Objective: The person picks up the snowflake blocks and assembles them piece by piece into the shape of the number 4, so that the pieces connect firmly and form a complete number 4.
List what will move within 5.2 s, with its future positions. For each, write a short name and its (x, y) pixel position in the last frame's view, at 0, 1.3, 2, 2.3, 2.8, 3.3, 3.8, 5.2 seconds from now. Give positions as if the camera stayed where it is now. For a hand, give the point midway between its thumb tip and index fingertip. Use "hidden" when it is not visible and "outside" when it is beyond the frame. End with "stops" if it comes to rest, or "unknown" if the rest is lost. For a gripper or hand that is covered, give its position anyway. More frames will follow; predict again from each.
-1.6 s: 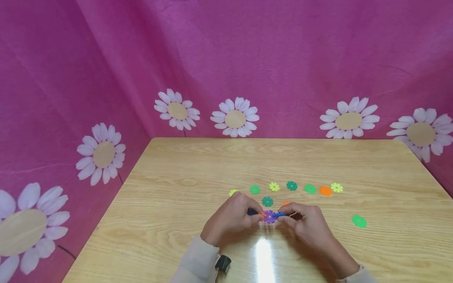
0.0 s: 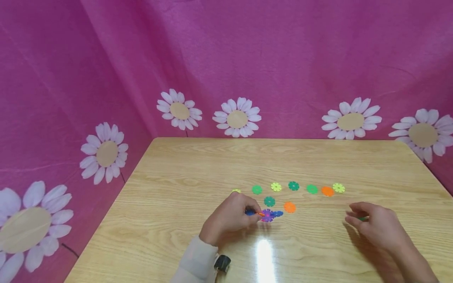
light green snowflake block: (363, 219) (363, 220) (364, 222) (353, 219) (307, 215) (291, 217) (288, 219) (285, 222)
right hand: (344, 208) (358, 216) (357, 216) (345, 212) (304, 208) (290, 209) (287, 212) (284, 215)

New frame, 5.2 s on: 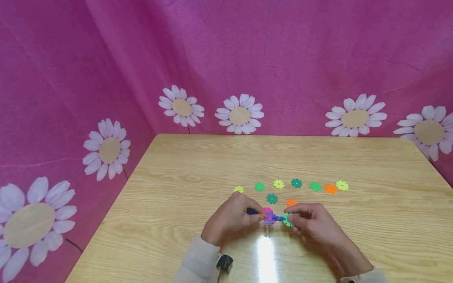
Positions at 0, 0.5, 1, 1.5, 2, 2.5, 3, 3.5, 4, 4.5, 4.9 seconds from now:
multicolored snowflake block assembly: (270, 218) (270, 217) (267, 217) (265, 217) (261, 214) (258, 213) stops
light green snowflake block: (288, 219) (287, 219) (284, 218) (281, 219) (274, 218) (270, 215) stops
right hand: (287, 212) (285, 211) (283, 212) (279, 211) (271, 212) (287, 202) (296, 197) (292, 200) (290, 202) (291, 201) (288, 204)

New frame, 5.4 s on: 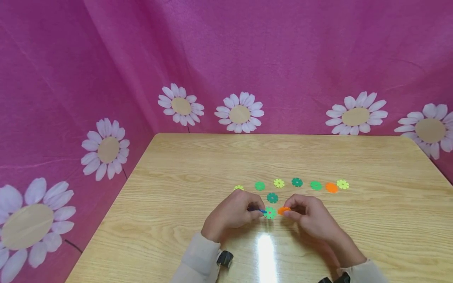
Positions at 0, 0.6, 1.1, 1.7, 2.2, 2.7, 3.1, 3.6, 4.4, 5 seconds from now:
multicolored snowflake block assembly: (260, 211) (262, 211) (263, 212) (265, 212) (265, 212) (270, 214) (271, 218) (269, 218) (270, 216) (269, 220)
light green snowflake block: (270, 213) (272, 214) (272, 214) (273, 214) (273, 213) (279, 215) (284, 215) (289, 216) (288, 215) (286, 222)
orange snowflake block: (285, 210) (282, 211) (281, 212) (282, 212) (283, 212) (292, 214) (293, 217) (297, 217) (299, 215) (295, 222)
left hand: (265, 211) (266, 211) (267, 212) (268, 211) (269, 212) (273, 215) (275, 217) (258, 211) (248, 215) (247, 215)
right hand: (285, 210) (281, 212) (279, 213) (279, 212) (282, 211) (278, 211) (277, 216) (282, 216) (283, 213) (280, 198)

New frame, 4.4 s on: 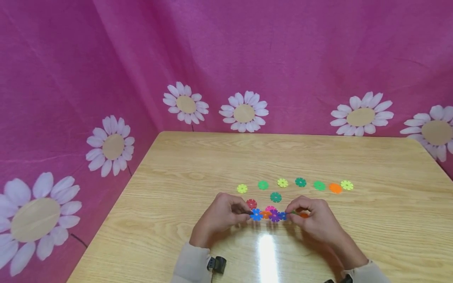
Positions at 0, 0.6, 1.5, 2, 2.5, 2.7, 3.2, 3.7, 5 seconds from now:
light green snowflake block: (292, 215) (290, 222) (288, 223) (291, 223) (294, 220) (296, 219) hidden hidden hidden
orange snowflake block: (303, 215) (299, 222) (298, 223) (301, 222) (303, 221) (304, 219) hidden hidden hidden
dark green snowflake block: (276, 197) (276, 197) (276, 197) (277, 199) (280, 197) (278, 200) (270, 211) (268, 213) (264, 218)
left hand: (252, 214) (251, 214) (250, 213) (253, 213) (257, 211) (259, 211) (262, 211) (263, 212) (261, 216)
right hand: (287, 212) (283, 197) (275, 197) (278, 195) (281, 194) (279, 196) (272, 205) (269, 208) (264, 211)

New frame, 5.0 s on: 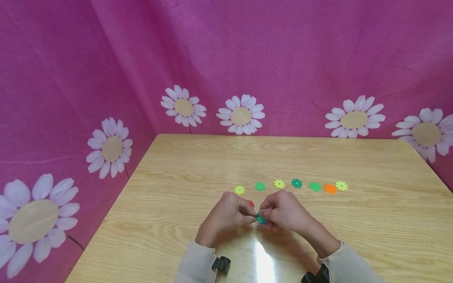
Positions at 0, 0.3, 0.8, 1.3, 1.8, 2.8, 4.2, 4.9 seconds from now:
dark green snowflake block: (261, 218) (257, 216) (253, 219) (251, 218) (251, 217) (255, 212) stops
pink snowflake block: (268, 211) (268, 211) (268, 211) (266, 210) (267, 209) (270, 201) (264, 209) (264, 209)
left hand: (258, 216) (252, 217) (249, 218) (247, 217) (247, 217) (251, 213) stops
right hand: (262, 211) (261, 200) (266, 199) (268, 208) (269, 206) (270, 201) (264, 208) (263, 210)

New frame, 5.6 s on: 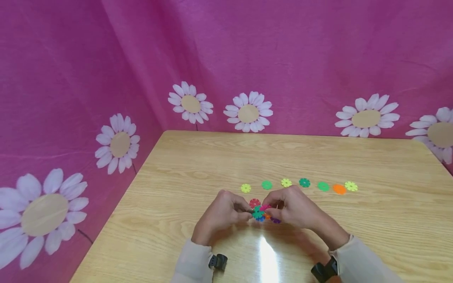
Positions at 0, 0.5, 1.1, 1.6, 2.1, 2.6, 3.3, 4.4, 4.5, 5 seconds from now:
multicolored snowflake block assembly: (273, 219) (270, 218) (270, 221) (269, 222) (264, 223) (262, 222) (264, 222) (269, 217) stops
dark green snowflake block: (258, 212) (257, 211) (254, 218) (252, 220) (248, 221) (246, 221) (247, 220) hidden hidden hidden
pink snowflake block: (265, 208) (262, 207) (258, 210) (257, 214) (253, 214) (252, 214) (253, 212) (258, 208) stops
red snowflake block: (255, 203) (255, 203) (255, 203) (255, 203) (255, 203) (253, 203) (261, 200) (274, 195) (274, 196) (273, 203)
right hand: (265, 209) (262, 207) (261, 208) (263, 194) (257, 201) (256, 203) (262, 201) (273, 193) (273, 194) (272, 198)

